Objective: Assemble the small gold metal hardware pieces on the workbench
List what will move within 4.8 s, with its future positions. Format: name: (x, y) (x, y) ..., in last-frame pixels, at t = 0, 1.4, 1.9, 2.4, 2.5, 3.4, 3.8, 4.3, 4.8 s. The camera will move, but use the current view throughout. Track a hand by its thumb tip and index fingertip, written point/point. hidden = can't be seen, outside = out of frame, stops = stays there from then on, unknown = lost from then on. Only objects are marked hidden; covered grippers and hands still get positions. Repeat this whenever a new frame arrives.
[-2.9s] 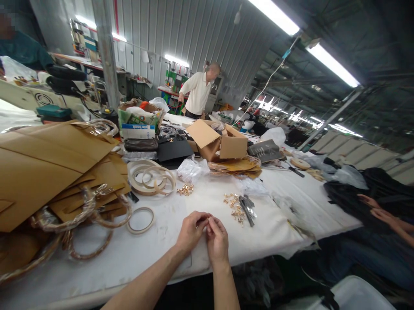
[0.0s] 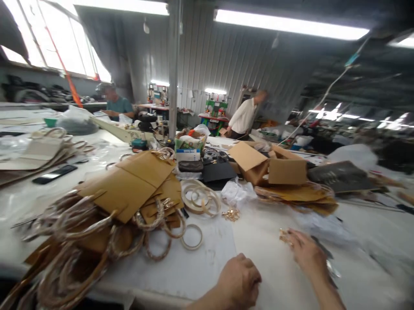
small gold metal hardware piece: hidden hidden hidden hidden hidden hidden (242, 217) (252, 256) (250, 254)
left hand: (256, 290)/(261, 286) (201, 248)/(205, 247) unknown

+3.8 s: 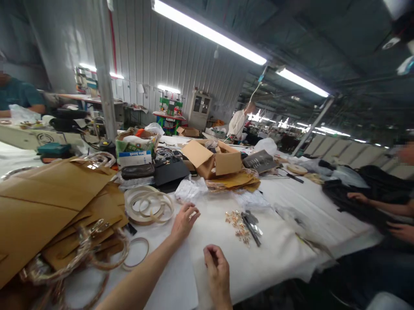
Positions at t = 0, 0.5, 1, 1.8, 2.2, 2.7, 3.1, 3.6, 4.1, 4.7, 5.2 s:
small gold metal hardware piece: (193, 214) (201, 251) (199, 250) (199, 251) (200, 255) (199, 252) (201, 255) (200, 253) (200, 255) (225, 242) hidden
left hand: (198, 215)/(199, 214) (199, 252)/(196, 250) (198, 250)/(198, 241) (198, 249)/(199, 250) (199, 251)/(200, 256) (199, 252)/(200, 252) (200, 253)/(202, 258) (201, 257)/(200, 253) (201, 254)/(201, 254) (200, 255)/(203, 266) (198, 258)/(201, 266)
right hand: (206, 249)/(205, 251) (213, 250)/(210, 250) (208, 254)/(206, 256) (200, 259)/(199, 260) (203, 255)/(202, 255) (209, 252)/(207, 245) (204, 255)/(200, 252) (205, 254)/(197, 254) (204, 251)/(199, 260) (233, 239)/(224, 246) (226, 230)/(229, 228)

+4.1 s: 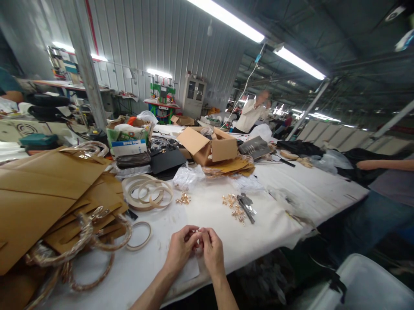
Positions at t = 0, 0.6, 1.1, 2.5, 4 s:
small gold metal hardware piece: (199, 232) (222, 220) hidden hidden hidden
small thin tape roll: (138, 236) (138, 236) (138, 236) (140, 238) (147, 235)
left hand: (201, 232)/(201, 232) (200, 232)/(202, 241) (198, 235)/(201, 242) (140, 253)/(148, 240) (161, 242)/(163, 243)
right hand: (203, 229)/(199, 237) (230, 217)/(221, 224) (223, 211)/(226, 209) (150, 246)/(147, 239) (169, 241)/(173, 232)

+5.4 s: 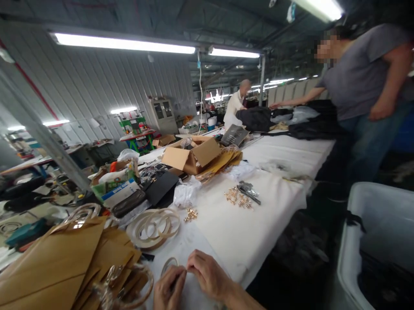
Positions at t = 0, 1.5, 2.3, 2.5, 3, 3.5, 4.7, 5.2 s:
small gold metal hardware piece: hidden hidden hidden hidden (193, 221) (215, 236) (217, 240) (213, 240)
small thin tape roll: (170, 270) (159, 265) (162, 268) stops
left hand: (185, 276)/(188, 275) (170, 269)/(178, 248) (197, 220)/(195, 216) (196, 219)/(195, 219) (200, 226)/(202, 225) (213, 239)/(216, 233) (217, 243)/(218, 240) (217, 243)/(215, 236)
right hand: (190, 266)/(184, 272) (224, 237)/(223, 240) (219, 245)/(217, 249) (219, 245)/(218, 248) (220, 243)/(219, 244) (219, 233)/(217, 229) (218, 239)/(217, 238) (216, 239)/(214, 232)

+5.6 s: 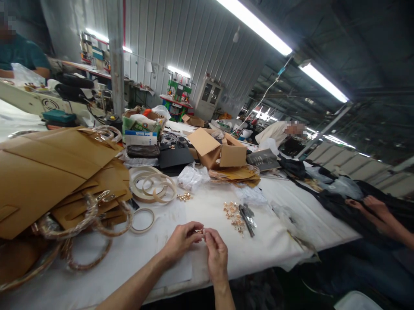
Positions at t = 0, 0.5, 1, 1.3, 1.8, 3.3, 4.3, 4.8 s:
small gold metal hardware piece: (202, 232) (203, 234) (203, 235) (202, 236) (199, 238) (217, 206) stops
left hand: (202, 237)/(205, 231) (203, 240)/(203, 236) (204, 244)/(202, 237) (204, 244)/(202, 236) (200, 232)/(200, 235) (203, 238)/(205, 235) (197, 233)/(194, 245) (150, 244)/(161, 228)
right hand: (207, 235)/(204, 233) (205, 236)/(200, 232) (207, 235)/(200, 234) (206, 236)/(201, 237) (201, 238)/(198, 239) (231, 229)/(225, 229) (221, 220)/(217, 220) (161, 228)/(160, 209)

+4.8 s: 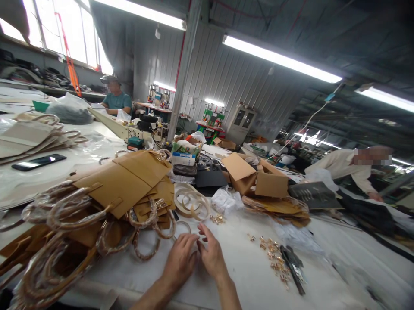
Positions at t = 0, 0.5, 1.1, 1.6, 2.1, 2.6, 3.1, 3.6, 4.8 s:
left hand: (191, 254)/(201, 241) (186, 240)/(192, 236) (185, 239)/(192, 235) (188, 238)/(191, 240) (188, 237)/(189, 243) (188, 239)/(190, 242) (191, 239)/(195, 243) (194, 238)/(194, 242) (228, 221)/(227, 220)
right hand: (200, 242)/(200, 224) (196, 238)/(192, 230) (195, 237)/(191, 234) (196, 242)/(192, 239) (200, 243)/(199, 241) (197, 243)/(194, 243) (198, 243)/(195, 244) (198, 246)/(194, 245) (256, 261)/(251, 255)

